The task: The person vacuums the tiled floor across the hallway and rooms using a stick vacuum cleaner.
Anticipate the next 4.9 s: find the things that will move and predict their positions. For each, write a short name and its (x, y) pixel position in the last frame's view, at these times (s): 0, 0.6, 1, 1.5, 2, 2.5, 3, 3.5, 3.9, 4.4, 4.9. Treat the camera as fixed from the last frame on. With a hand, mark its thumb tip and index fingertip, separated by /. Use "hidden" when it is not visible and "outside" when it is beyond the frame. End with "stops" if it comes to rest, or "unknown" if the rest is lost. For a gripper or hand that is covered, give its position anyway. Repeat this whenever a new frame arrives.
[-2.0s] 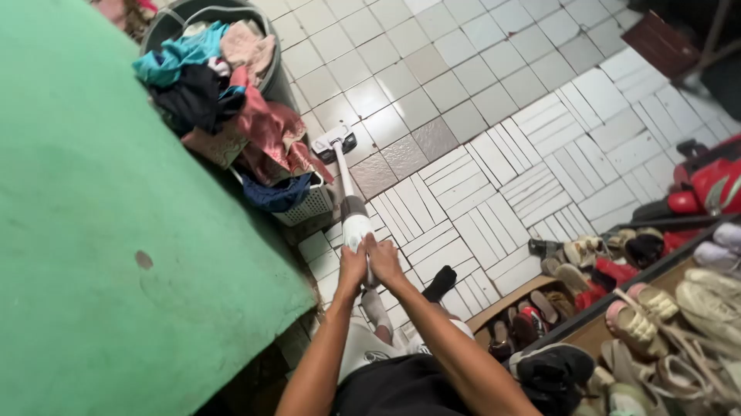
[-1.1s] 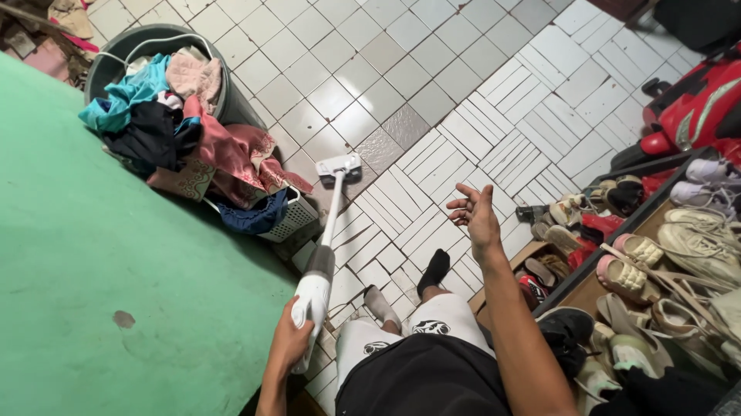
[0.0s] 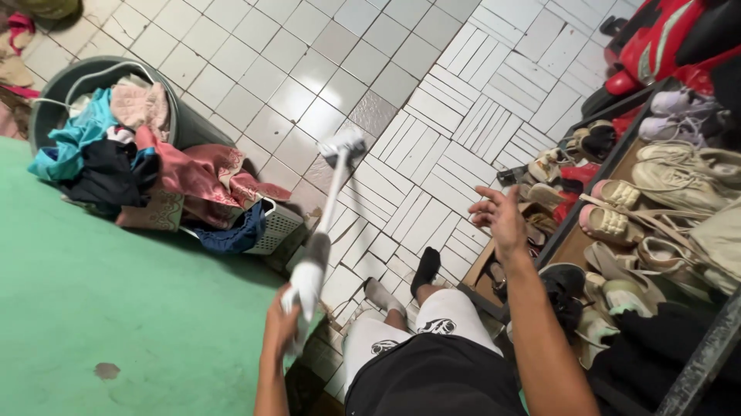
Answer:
white stick vacuum cleaner: (318, 243) (357, 165) (355, 228) (416, 177) (411, 172) (425, 144) (389, 139) (398, 124) (431, 97) (394, 176) (461, 146)
left hand: (298, 303)/(291, 282) (353, 204)/(337, 193) (325, 279)/(317, 257) (399, 215)/(390, 202) (385, 207)/(380, 194) (402, 175)/(399, 164) (359, 165)/(355, 152) (376, 147)/(364, 131) (411, 121)/(411, 113) (348, 202)/(359, 181) (430, 173)/(433, 158)
right hand: (519, 185)/(477, 189) (582, 205)/(528, 200) (578, 201)/(521, 195) (642, 220)/(578, 206) (660, 221)/(594, 205) (650, 214)/(587, 198) (644, 208)/(583, 192) (638, 227)/(583, 205) (652, 278)/(594, 249) (659, 274)/(601, 240) (651, 298)/(596, 264)

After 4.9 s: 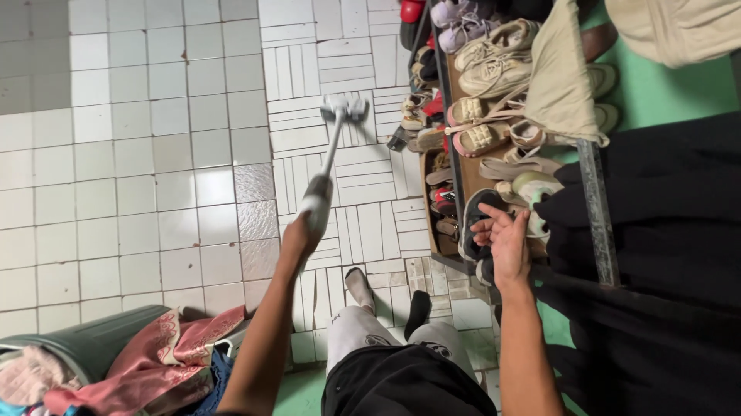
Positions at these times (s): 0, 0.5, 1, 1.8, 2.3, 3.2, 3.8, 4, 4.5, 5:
white stick vacuum cleaner: (321, 185) (343, 180) (359, 142) (403, 258) (400, 257) (447, 296) (471, 342) (458, 308) (514, 408) (470, 351)
left hand: (317, 227)/(309, 211) (338, 225)/(334, 206) (352, 180)/(347, 163) (420, 266)/(407, 269) (367, 336)/(355, 320) (357, 399)/(338, 371) outside/(338, 406) outside outside outside
right hand: (528, 212)/(479, 207) (561, 236)/(508, 224) (559, 255)/(506, 239) (410, 345)/(419, 317) (426, 301)/(434, 272) (480, 319)/(481, 297) (503, 369)/(510, 342) (483, 330)/(490, 311) outside (503, 380)/(504, 358)

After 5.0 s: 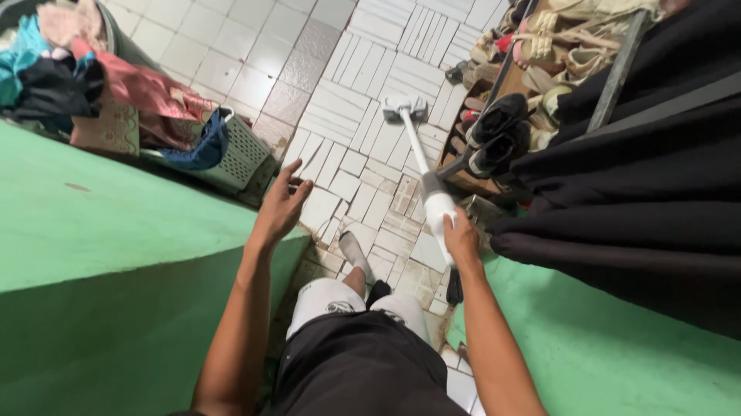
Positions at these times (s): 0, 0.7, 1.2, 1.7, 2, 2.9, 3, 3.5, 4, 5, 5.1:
white stick vacuum cleaner: (431, 181) (401, 143) (409, 154) (373, 96) (387, 127) (367, 121) (378, 125) (333, 119) (392, 175) (341, 229) (339, 231)
left hand: (309, 184)/(299, 162) (292, 166)/(281, 149) (263, 128)/(251, 112) (243, 127)/(226, 114) (244, 136)/(228, 123) (244, 167)/(222, 159) (246, 172)/(223, 165) (259, 183)/(234, 175) (258, 207)/(235, 188) (248, 290)/(230, 264) (252, 289)/(236, 263)
right hand: (445, 216)/(455, 206) (419, 171)/(428, 164) (449, 170)/(456, 162) (394, 119)/(402, 109) (421, 148)/(425, 135) (402, 127)/(403, 120) (414, 126)/(415, 119) (362, 133)/(363, 125) (433, 168)/(433, 159) (383, 246)/(370, 224) (374, 254)/(371, 235)

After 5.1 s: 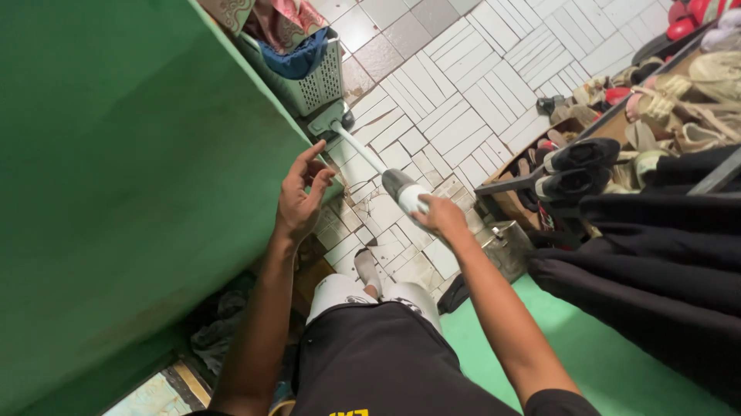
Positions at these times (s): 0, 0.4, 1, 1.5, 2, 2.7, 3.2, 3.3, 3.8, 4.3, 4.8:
white stick vacuum cleaner: (394, 180) (456, 229) (436, 243) (384, 240) (376, 165) (348, 218) (397, 174) (392, 179) (354, 227) (415, 199) (366, 246)
left hand: (327, 172)/(322, 143) (342, 173)/(340, 144) (442, 273)/(441, 282) (384, 275)/(377, 278) (359, 199)/(352, 175) (308, 246)/(316, 221) (368, 192)/(372, 170) (359, 196)/(362, 176) (315, 249)/(322, 225) (380, 218)/(386, 200) (330, 260)/(339, 241)
right hand: (416, 215)/(421, 198) (499, 262)/(506, 247) (460, 270)/(463, 260) (395, 266)/(377, 267) (491, 343)/(469, 330) (516, 391)/(486, 351) outside/(476, 373) outside/(474, 376) outside/(474, 396) outside outside

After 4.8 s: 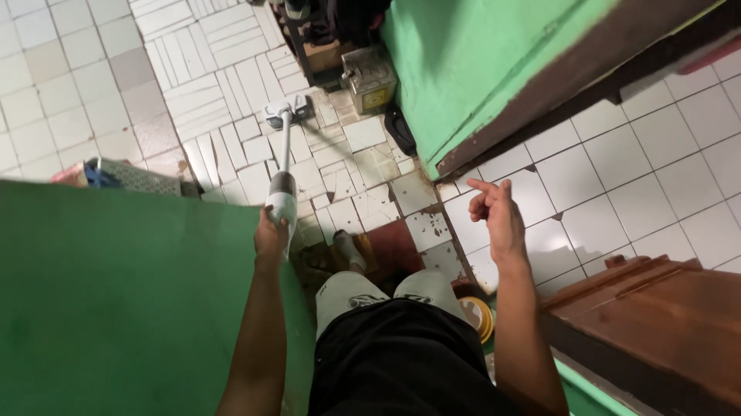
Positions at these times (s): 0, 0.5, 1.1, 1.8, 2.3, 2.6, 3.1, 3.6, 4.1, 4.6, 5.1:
white stick vacuum cleaner: (282, 181) (334, 217) (345, 207) (332, 196) (379, 211) (346, 165) (393, 194) (396, 198) (403, 243) (398, 261) (434, 267)
left hand: (284, 218)/(271, 205) (355, 239)/(338, 233) (276, 253)/(266, 241) (283, 282)/(265, 265) (272, 299)/(255, 284) (275, 301)/(257, 284) (283, 295)/(266, 277) (284, 307)/(264, 288) (276, 295)/(257, 273) (266, 323)/(249, 301) (285, 313)/(269, 290)
right hand: (509, 182)/(467, 186) (360, 292)/(366, 257) (386, 239)/(387, 216) (370, 212)/(374, 198) (422, 242)/(432, 230) (376, 188)/(382, 187) (435, 220)/(443, 211) (437, 222)/(440, 216) (430, 274)/(432, 258) (432, 281)/(435, 264) (479, 288)/(483, 275)

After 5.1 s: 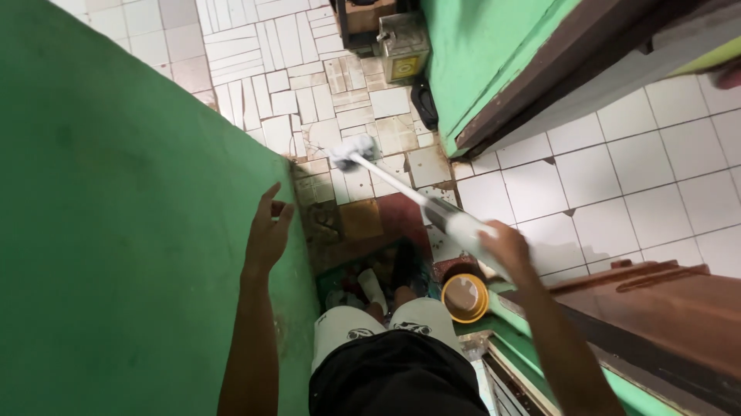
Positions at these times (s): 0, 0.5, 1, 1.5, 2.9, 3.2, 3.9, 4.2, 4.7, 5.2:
white stick vacuum cleaner: (438, 211) (431, 180) (457, 233) (447, 230) (493, 226) (472, 209) (584, 249) (569, 260) (509, 264) (446, 200)
left hand: (291, 207)/(279, 186) (288, 216)/(276, 196) (295, 218)/(286, 197) (314, 205)/(306, 182) (300, 232)/(287, 213) (309, 239)/(296, 220) (349, 228)/(339, 203) (378, 221)/(373, 203) (361, 212)/(356, 188) (335, 217)/(327, 194)
right hand: (479, 234)/(484, 225) (456, 207)/(463, 200) (490, 267)/(497, 259) (477, 261)/(489, 252) (563, 235)/(555, 221) (530, 208)/(524, 193) (667, 266)/(666, 247) (628, 280)/(635, 263) (553, 311)/(566, 298) (459, 236)/(467, 228)

